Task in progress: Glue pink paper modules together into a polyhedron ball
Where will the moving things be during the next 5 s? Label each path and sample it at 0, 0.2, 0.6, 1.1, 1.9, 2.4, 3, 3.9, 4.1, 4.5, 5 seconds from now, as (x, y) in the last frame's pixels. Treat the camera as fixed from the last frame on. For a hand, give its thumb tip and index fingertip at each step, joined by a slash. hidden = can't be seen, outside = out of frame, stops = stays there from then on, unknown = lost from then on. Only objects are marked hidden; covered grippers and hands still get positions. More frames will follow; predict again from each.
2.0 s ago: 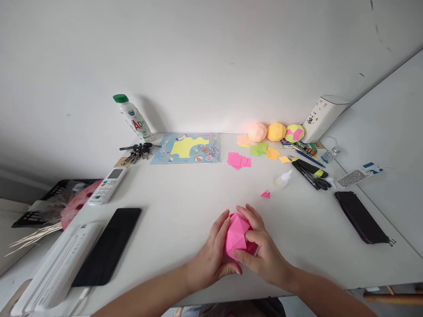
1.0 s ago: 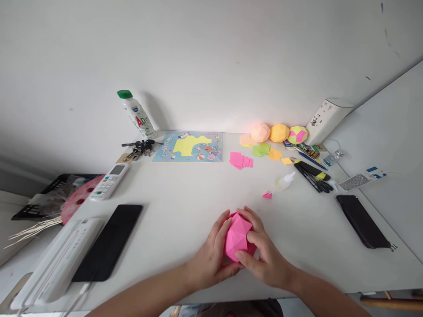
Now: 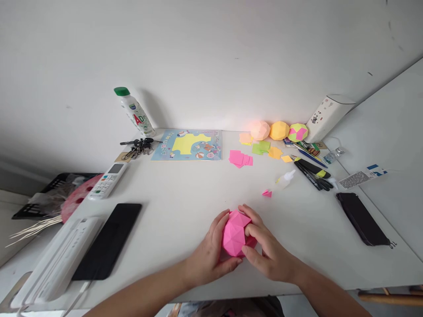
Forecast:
pink paper polyhedron ball: (238, 233) (235, 231) (235, 228) (237, 234) (238, 242) (237, 235) (236, 232) (231, 230) (232, 235) (235, 238) (239, 247)
left hand: (239, 258)/(231, 214) (234, 247)/(227, 210) (228, 249)/(224, 206) (237, 259)/(224, 210) (230, 249)/(223, 219) (234, 261)/(225, 210) (227, 250)/(225, 208) (222, 234)/(221, 205) (225, 239)/(223, 207) (234, 267)/(229, 212) (226, 267)/(240, 218)
right hand: (244, 249)/(245, 246) (248, 240)/(242, 219) (249, 227)/(242, 207) (244, 252)/(244, 210) (253, 264)/(251, 226) (249, 253)/(247, 210) (248, 248)/(246, 209) (243, 244)/(240, 238) (243, 245)/(243, 248) (249, 252)/(242, 252) (284, 237)/(264, 223)

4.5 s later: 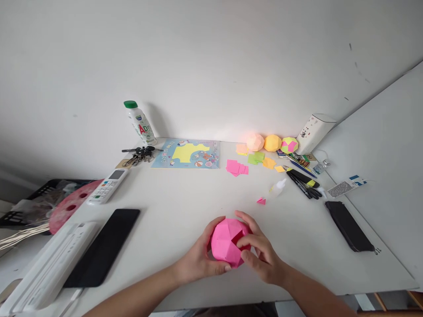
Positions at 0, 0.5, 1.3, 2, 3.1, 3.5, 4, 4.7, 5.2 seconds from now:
pink paper polyhedron ball: (231, 242) (234, 250) (232, 252) (229, 252) (226, 233) (226, 230) (224, 227) (227, 219) (228, 219)
small folded pink paper module: (261, 202) (261, 202) (261, 202) (261, 202) (263, 212) (260, 213) (259, 212) (234, 210) (234, 222)
left hand: (229, 269)/(225, 218) (222, 267)/(235, 223) (216, 280)/(233, 223) (213, 275)/(231, 223) (224, 259)/(218, 211) (224, 254)/(218, 212) (226, 249)/(216, 209) (222, 210)/(225, 200) (220, 203)/(227, 200)
right hand: (243, 253)/(237, 255) (274, 238)/(257, 227) (254, 219)/(273, 230) (260, 213)/(266, 221) (259, 210)/(259, 215) (256, 212)/(256, 217) (264, 214)/(261, 212) (240, 211)/(238, 214) (243, 219)/(240, 226)

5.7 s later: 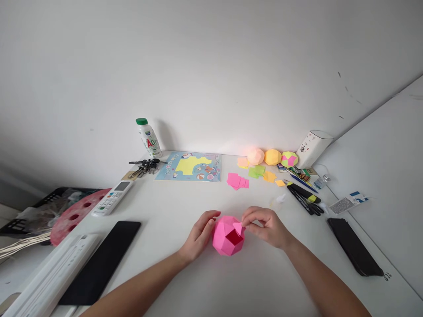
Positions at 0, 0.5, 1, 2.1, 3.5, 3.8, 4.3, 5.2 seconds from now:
pink paper polyhedron ball: (228, 235) (229, 235) (228, 233) (227, 250) stops
small folded pink paper module: (238, 227) (254, 241) hidden (250, 239) (250, 239) (250, 239) hidden hidden
translucent glue bottle: (277, 201) (277, 201) (277, 201) (277, 201) (270, 218) (274, 212) (259, 242) (247, 243)
left hand: (214, 219)/(221, 216) (227, 256)/(222, 213) (226, 252)/(223, 217) (221, 256)/(224, 253) (222, 257)/(223, 254) (222, 258)/(223, 256) (224, 261)/(226, 256) (226, 258)/(226, 253)
right hand: (247, 226)/(242, 230) (261, 237)/(257, 245) (229, 236)/(231, 249) (280, 195)/(282, 193) (269, 218)/(258, 206) (265, 221)/(269, 212) (256, 252)/(264, 231) (241, 244)/(248, 233)

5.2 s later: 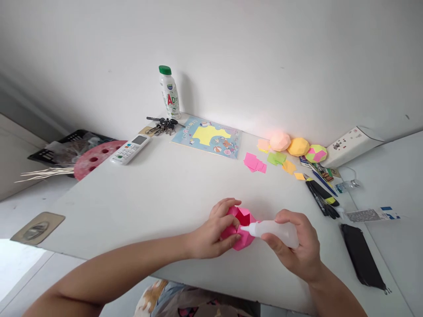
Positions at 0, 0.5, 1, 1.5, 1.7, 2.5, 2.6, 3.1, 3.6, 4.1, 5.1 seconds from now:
translucent glue bottle: (274, 233) (274, 234) (273, 237) (274, 238) (274, 238) (274, 238) (274, 237) (273, 243) stops
right hand: (266, 232)/(276, 223) (267, 233)/(275, 226) (266, 233)/(273, 229) (266, 234)/(272, 232) (265, 234)/(272, 233) (266, 234)/(273, 233) (267, 234)/(274, 232) (264, 239)/(271, 236) (264, 239)/(271, 240) stops

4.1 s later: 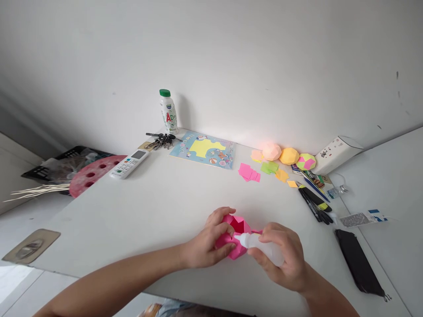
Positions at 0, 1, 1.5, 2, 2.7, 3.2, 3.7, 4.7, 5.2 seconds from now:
pink paper polyhedron ball: (233, 237) (232, 236) (232, 237) (232, 236) (233, 236) (232, 236) (232, 237) (231, 228) (232, 224)
translucent glue bottle: (264, 247) (265, 245) (264, 247) (264, 246) (263, 246) (264, 246) (266, 244) (274, 219) (268, 224)
left hand: (231, 245)/(232, 240) (231, 244)/(232, 239) (231, 244)/(232, 240) (231, 244)/(232, 240) (231, 244)/(232, 239) (231, 244)/(232, 239) (231, 243)/(232, 238) (226, 255)/(233, 207) (222, 240)/(231, 203)
right hand: (254, 246)/(259, 244) (256, 245)/(259, 244) (255, 247)/(258, 247) (256, 245)/(259, 247) (255, 247)/(258, 249) (255, 246)/(259, 249) (260, 244)/(264, 242) (267, 228)/(267, 222) (262, 235)/(261, 227)

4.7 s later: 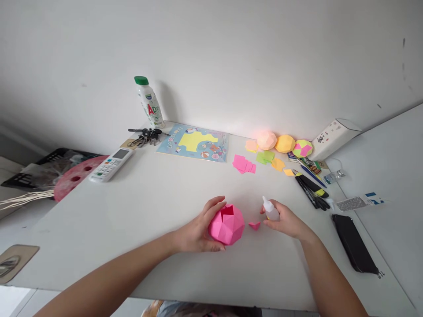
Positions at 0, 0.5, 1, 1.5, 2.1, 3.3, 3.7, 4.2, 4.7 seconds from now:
small folded pink paper module: (254, 225) (254, 226) (255, 231) (231, 265) (226, 255) (226, 261) stops
translucent glue bottle: (271, 210) (265, 216) (274, 221) (262, 262) (277, 233) (267, 248) stops
left hand: (223, 252)/(227, 203) (219, 237)/(225, 199) (215, 221)/(220, 201) (235, 277)/(233, 273) (224, 258)/(223, 260) (227, 252)/(224, 266) stops
right hand: (264, 221)/(265, 214) (260, 228)/(259, 220) (259, 235)/(266, 223) (239, 272)/(253, 256) (274, 240)/(272, 220) (260, 246)/(269, 240) stops

